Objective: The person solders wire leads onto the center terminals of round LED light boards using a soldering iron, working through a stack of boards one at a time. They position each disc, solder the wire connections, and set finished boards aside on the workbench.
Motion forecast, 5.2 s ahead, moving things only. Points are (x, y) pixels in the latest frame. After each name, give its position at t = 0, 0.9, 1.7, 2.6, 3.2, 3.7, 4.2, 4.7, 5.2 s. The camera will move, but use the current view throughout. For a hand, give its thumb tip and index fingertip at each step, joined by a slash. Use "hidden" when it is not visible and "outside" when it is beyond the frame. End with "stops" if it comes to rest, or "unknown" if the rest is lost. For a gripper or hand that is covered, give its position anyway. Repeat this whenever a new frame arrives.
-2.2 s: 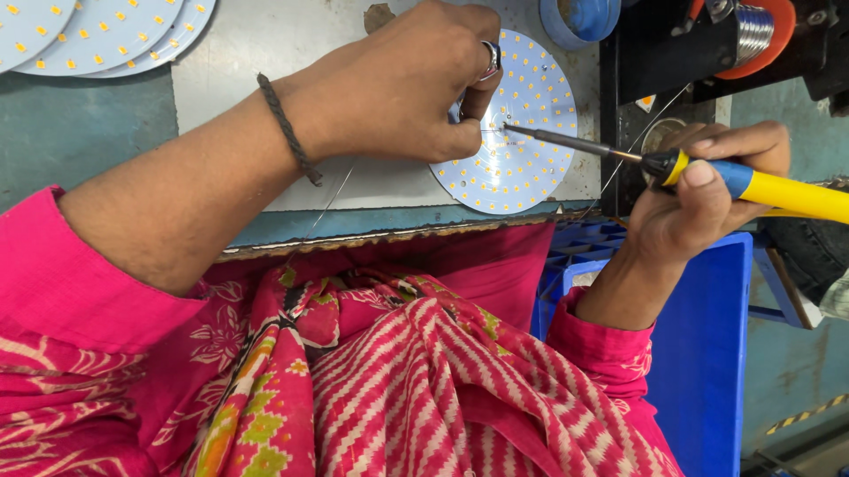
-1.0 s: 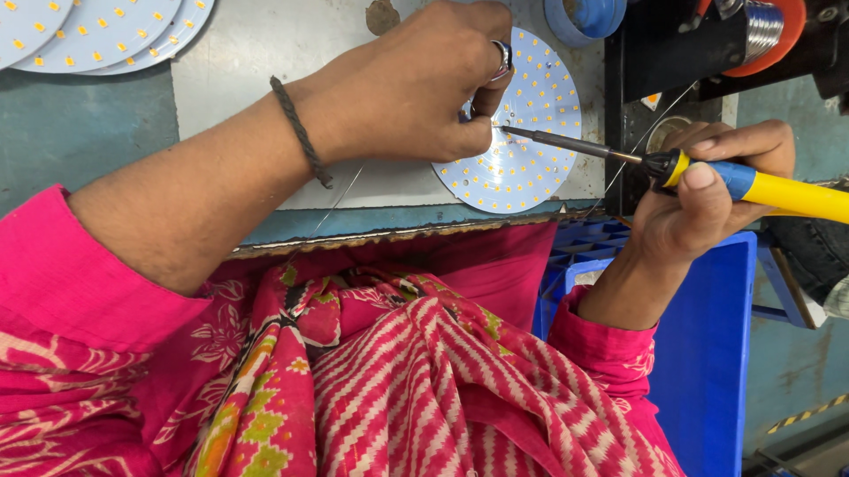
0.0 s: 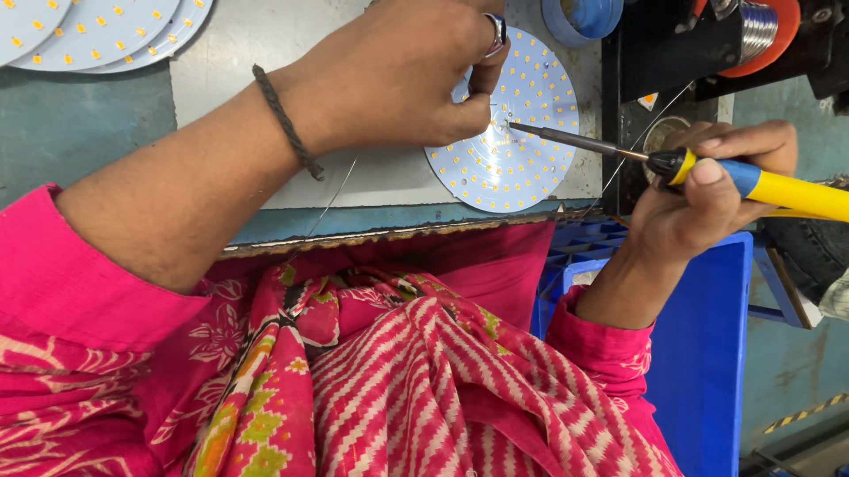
yellow and blue soldering iron: (687, 167) (681, 171) (678, 175) (679, 176) (680, 172) (680, 184) (696, 169) (686, 182) (688, 182)
thin solder wire: (350, 170) (353, 165) (331, 151) (336, 151) (329, 162) (337, 174) (351, 189) stops
left hand: (473, 103)/(468, 91) (476, 92)/(473, 79) (495, 31)/(487, 9) (492, 37)/(483, 11) (465, 35)/(467, 21) (481, 78)/(467, 44) (486, 90)/(457, 36) (489, 93)/(461, 37) (490, 93)/(466, 36)
right hand: (713, 163)/(721, 152) (705, 166)/(718, 154) (685, 172)/(699, 159) (691, 173)/(709, 157) (694, 172)/(709, 155) (688, 177)/(709, 167) (725, 166)/(729, 153) (702, 178)/(721, 166) (703, 180)/(726, 169)

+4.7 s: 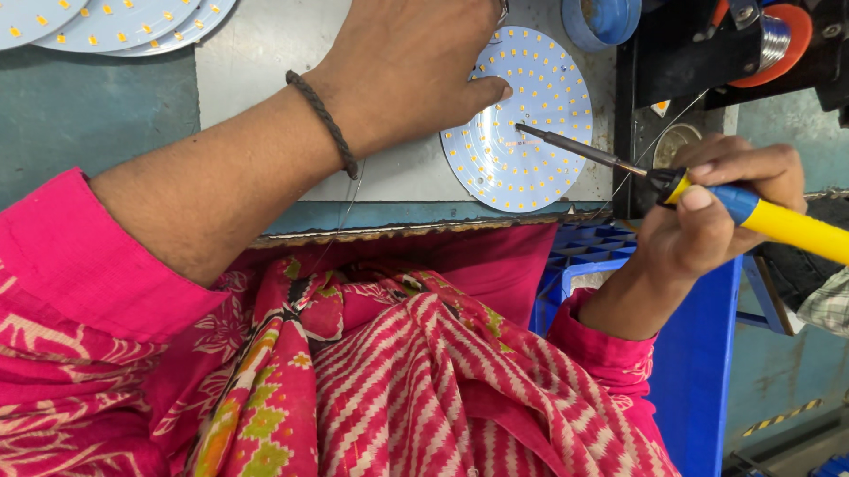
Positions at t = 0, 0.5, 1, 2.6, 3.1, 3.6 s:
yellow and blue soldering iron: (687, 189) (690, 190) (692, 202) (697, 187) (749, 170) (740, 207)
round white LED board: (515, 119) (517, 119) (520, 118) (515, 121) (495, 111) (438, 73)
left hand: (499, 95)/(475, 39) (500, 95)/(479, 39) (502, 96)/(480, 41) (499, 96)/(474, 48) (487, 102)/(456, 25) (412, 45)/outside
right hand: (703, 186)/(721, 176) (704, 188)/(726, 178) (707, 197)/(727, 188) (722, 187)/(736, 176) (788, 183)/(781, 164) (775, 229)/(765, 211)

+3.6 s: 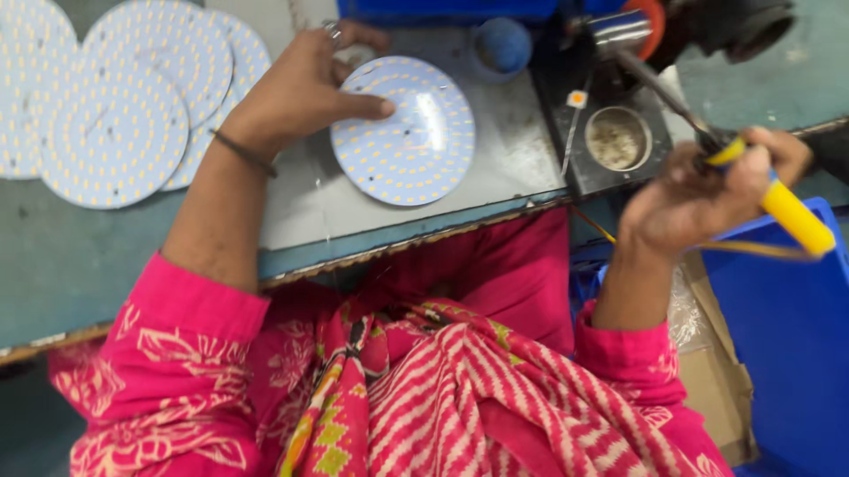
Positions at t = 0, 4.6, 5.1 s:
stack of round LED boards: (146, 106) (216, 155) (121, 136)
left hand: (385, 118)/(384, 59) (180, 161)/(71, 107) (124, 155)/outside

